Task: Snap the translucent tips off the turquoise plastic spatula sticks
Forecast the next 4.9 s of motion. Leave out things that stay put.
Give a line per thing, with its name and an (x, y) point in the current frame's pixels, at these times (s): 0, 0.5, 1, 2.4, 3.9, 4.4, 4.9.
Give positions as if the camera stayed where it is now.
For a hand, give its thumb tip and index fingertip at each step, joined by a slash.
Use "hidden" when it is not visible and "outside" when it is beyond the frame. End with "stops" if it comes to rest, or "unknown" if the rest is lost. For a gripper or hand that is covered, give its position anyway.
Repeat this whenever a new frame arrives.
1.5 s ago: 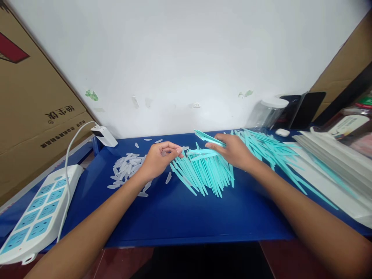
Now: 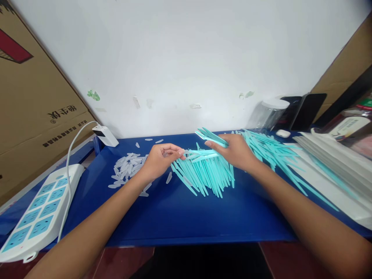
bunch of turquoise plastic sticks: (215, 143) (207, 148) (221, 135) (219, 138) (197, 152) (193, 155) (193, 155)
left hand: (186, 151)/(184, 156) (190, 157)/(188, 160) (166, 153)/(167, 146) (181, 145)/(174, 158) (196, 164)/(188, 181) (196, 168)/(188, 178) (195, 160)/(181, 177)
right hand: (205, 143)/(221, 152) (199, 148)/(220, 154) (213, 132)/(231, 144) (210, 135)/(228, 146) (196, 153)/(206, 160) (192, 158)/(199, 162) (193, 159)/(203, 165)

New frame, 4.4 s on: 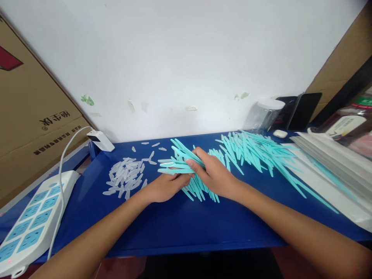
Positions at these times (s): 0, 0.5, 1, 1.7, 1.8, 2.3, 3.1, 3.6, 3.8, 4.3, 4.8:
bunch of turquoise plastic sticks: (189, 160) (189, 159) (190, 158) (190, 158) (190, 158) (192, 158) (202, 145) (195, 157) stops
left hand: (192, 173)/(184, 183) (191, 165)/(177, 182) (186, 162)/(176, 179) (187, 162)/(178, 179) (187, 162)/(181, 179) (188, 162)/(182, 177) (186, 158)/(187, 171) (185, 159)/(188, 177) (186, 159)/(186, 177) stops
right hand: (188, 163)/(195, 166) (189, 163)/(200, 170) (189, 160)/(204, 166) (190, 159)/(205, 165) (190, 160)/(202, 166) (192, 158)/(204, 164) (198, 147)/(205, 155) (191, 158)/(204, 164) (191, 158)/(205, 164) (192, 158)/(205, 164) (189, 161)/(206, 167)

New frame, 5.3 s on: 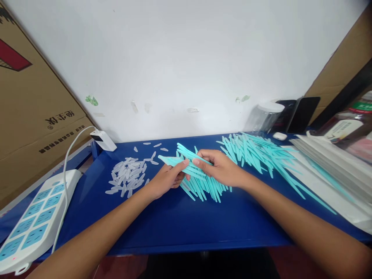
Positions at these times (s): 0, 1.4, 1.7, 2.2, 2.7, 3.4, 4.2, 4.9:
bunch of turquoise plastic sticks: (195, 157) (195, 156) (201, 149) (202, 145) (201, 146) (201, 151) stops
left hand: (189, 161)/(186, 180) (191, 163)/(187, 182) (190, 161)/(186, 181) (191, 164)/(186, 181) (190, 165)/(186, 182) (190, 164)/(186, 181) (186, 162)/(185, 176) (183, 157)/(182, 172)
right hand: (192, 161)/(206, 168) (192, 160)/(207, 167) (198, 153)/(201, 162) (202, 146)/(203, 162) (201, 147)/(201, 163) (198, 152)/(202, 165) stops

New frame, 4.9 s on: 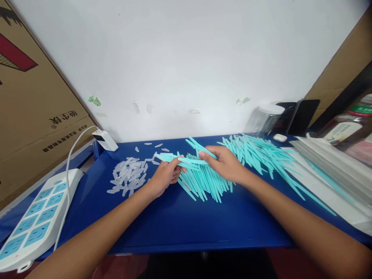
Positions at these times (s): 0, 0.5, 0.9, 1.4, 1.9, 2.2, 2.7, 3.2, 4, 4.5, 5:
bunch of turquoise plastic sticks: (203, 150) (203, 147) (207, 144) (206, 146) (207, 146) (207, 147) (195, 161) (197, 154) (202, 147) (199, 158) (195, 166)
small bunch of capped turquoise sticks: (179, 161) (180, 161) (179, 160) (171, 163) (177, 165) (179, 164) hidden hidden hidden hidden hidden
single turquoise plastic stick: hidden hidden hidden hidden hidden hidden hidden (177, 165) (176, 156) (163, 153) (163, 152)
left hand: (185, 157)/(184, 172) (185, 156)/(183, 172) (184, 155)/(184, 171) (174, 157)/(168, 166) (182, 162)/(167, 173) (185, 161)/(172, 177) (193, 166)/(183, 178) (189, 159)/(186, 176) (175, 149)/(177, 161) (158, 151)/(164, 150) (160, 148)/(165, 146)
right hand: (199, 152)/(203, 163) (203, 148)/(202, 163) (206, 145)/(204, 154) (204, 149)/(205, 155) (205, 148)/(206, 155) (205, 147)/(206, 157) (192, 172)/(205, 178) (195, 165)/(209, 167) (200, 153)/(207, 165) (197, 165)/(206, 171) (192, 173)/(209, 176)

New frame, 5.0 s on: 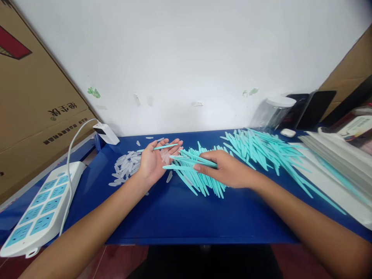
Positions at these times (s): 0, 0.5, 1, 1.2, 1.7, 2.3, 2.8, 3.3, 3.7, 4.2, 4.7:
bunch of turquoise plastic sticks: (196, 161) (201, 159) (207, 154) (206, 154) (209, 149) (212, 147) (215, 144) (215, 144) (211, 149) (199, 161) (199, 159)
single turquoise plastic stick: (164, 146) (156, 153) (166, 158) (166, 159) (164, 145) (164, 145) (161, 143) (161, 143) (169, 148) (172, 146) (167, 146)
translucent plastic tip: (169, 177) (169, 177) (169, 177) (171, 173) (175, 160) (177, 158) (176, 154) (176, 155) hidden hidden hidden
left hand: (161, 142)/(166, 140) (160, 144)/(162, 146) (172, 180)/(168, 176) (173, 177)/(166, 176) (177, 163)/(175, 164) (178, 161)/(176, 165) (176, 158)/(172, 163) (176, 159)/(173, 163) (185, 167)/(179, 172) (192, 160)/(182, 166) (190, 155)/(187, 159)
right hand: (194, 168)/(211, 172) (198, 163)/(218, 166) (204, 164)/(218, 166) (205, 163)/(216, 166) (206, 160)/(217, 162) (207, 156)/(215, 160) (209, 152)/(222, 157) (208, 153)/(215, 157) (205, 160)/(217, 163) (197, 170)/(204, 177) (197, 167)/(205, 177)

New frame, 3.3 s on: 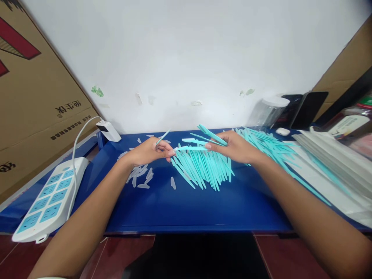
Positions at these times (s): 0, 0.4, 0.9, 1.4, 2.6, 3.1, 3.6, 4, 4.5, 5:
bunch of turquoise plastic sticks: (212, 140) (208, 145) (197, 156) (197, 155) (200, 145) (243, 125) (243, 119) (202, 141) (208, 139) (245, 124)
single turquoise plastic stick: (161, 139) (169, 144) (171, 142) (167, 143) (167, 142) (165, 152) (164, 153) (182, 154) (200, 164) hidden
left hand: (175, 154)/(172, 159) (184, 162)/(178, 167) (190, 156)/(181, 161) (188, 151)/(186, 155) (185, 143)/(185, 150) (175, 137)/(179, 150) (171, 141)/(176, 147) (185, 146)/(188, 163) (198, 159)/(198, 179) (176, 182)/(175, 174)
right hand: (205, 149)/(212, 153) (202, 155)/(214, 159) (194, 164)/(201, 171) (195, 161)/(202, 171) (198, 148)/(198, 156) (240, 128)/(243, 133) (240, 125)/(238, 125) (200, 147)/(203, 152) (199, 145)/(209, 154) (240, 130)/(246, 131)

